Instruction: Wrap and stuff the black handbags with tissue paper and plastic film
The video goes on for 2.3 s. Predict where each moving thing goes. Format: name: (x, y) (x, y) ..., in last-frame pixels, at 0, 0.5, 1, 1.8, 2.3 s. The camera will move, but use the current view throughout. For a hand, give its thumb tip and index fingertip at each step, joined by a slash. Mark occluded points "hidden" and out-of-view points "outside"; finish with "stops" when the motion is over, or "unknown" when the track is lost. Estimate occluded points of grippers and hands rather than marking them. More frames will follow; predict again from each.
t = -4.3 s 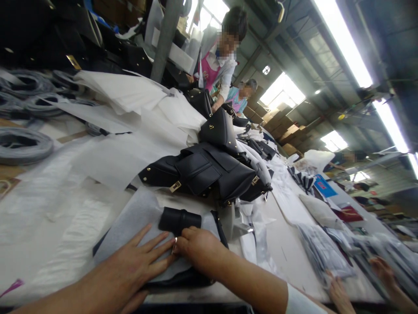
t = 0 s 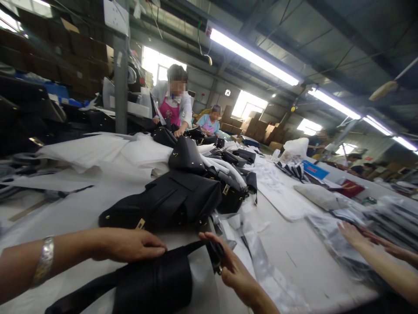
black handbag with tissue-covered flap: (147, 286) (138, 286) outside outside outside
left hand: (166, 249)/(168, 252) outside/(125, 269) outside outside outside
right hand: (224, 271)/(206, 234) (200, 230)/(198, 229) (206, 255)/(204, 252) outside/(162, 309) outside

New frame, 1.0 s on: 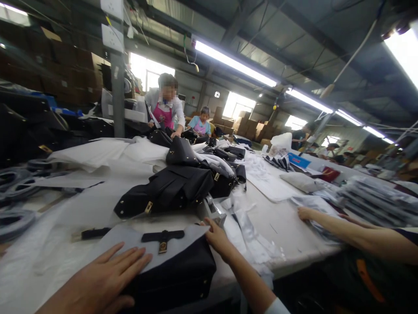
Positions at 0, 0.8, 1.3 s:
black handbag with tissue-covered flap: (157, 260) (154, 261) (152, 267)
left hand: (125, 282)/(152, 257) (123, 289)/(155, 263) (122, 308)/(152, 288)
right hand: (203, 221)/(202, 222) (181, 297)/(173, 253) outside/(169, 276)

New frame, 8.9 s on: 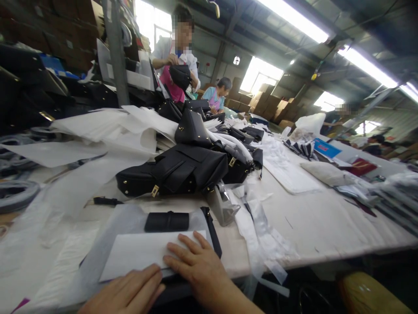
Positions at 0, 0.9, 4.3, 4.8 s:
black handbag with tissue-covered flap: (153, 246) (153, 246) hidden (165, 219)
white rectangular foam pad: (153, 254) (152, 253) hidden (168, 201)
left hand: (155, 294)/(165, 272) (162, 279)/(174, 252) unknown
right hand: (177, 275)/(163, 260) (190, 262)/(184, 247) (142, 290)/(147, 256) (184, 244)/(182, 233)

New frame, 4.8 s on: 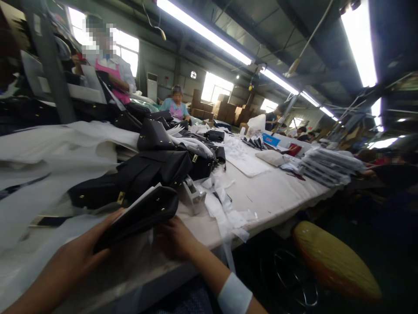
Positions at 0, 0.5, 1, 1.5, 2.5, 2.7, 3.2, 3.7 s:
black handbag with tissue-covered flap: (134, 220) (134, 219) (133, 216) (119, 205) (124, 212) (124, 211) (132, 223) (127, 239)
white rectangular foam pad: (136, 202) (137, 200) (138, 196) (116, 185) (122, 190) (122, 191) (132, 202) (119, 234)
translucent plastic film strip: hidden (150, 273) (170, 259) (170, 258) (170, 255) (152, 230) (162, 267) (172, 283)
left hand: (111, 242)/(119, 213) (110, 241)/(117, 211) (109, 238)/(116, 209) (101, 230)/(98, 206) (98, 239)/(103, 209) (100, 239)/(106, 209) (103, 252)/(118, 216) (111, 262)/(135, 229)
right hand: (158, 238)/(155, 229) (157, 230)/(160, 218) (164, 208)/(163, 210) unknown

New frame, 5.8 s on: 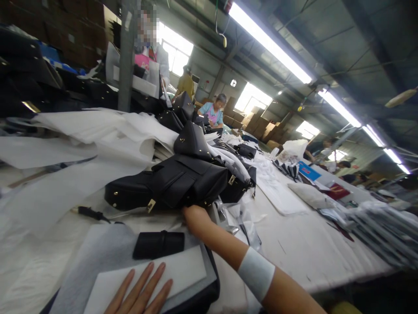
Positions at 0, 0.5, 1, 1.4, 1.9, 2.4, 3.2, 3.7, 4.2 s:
translucent plastic film strip: hidden (180, 212) (222, 221) (200, 274) (193, 293) (196, 287) (193, 267) (191, 288) (191, 271)
right hand: (182, 218)/(182, 216) (187, 207)/(188, 202) (208, 224)/(215, 197) (199, 287)/(185, 280) outside/(176, 299) (196, 310)/(186, 295) outside unknown

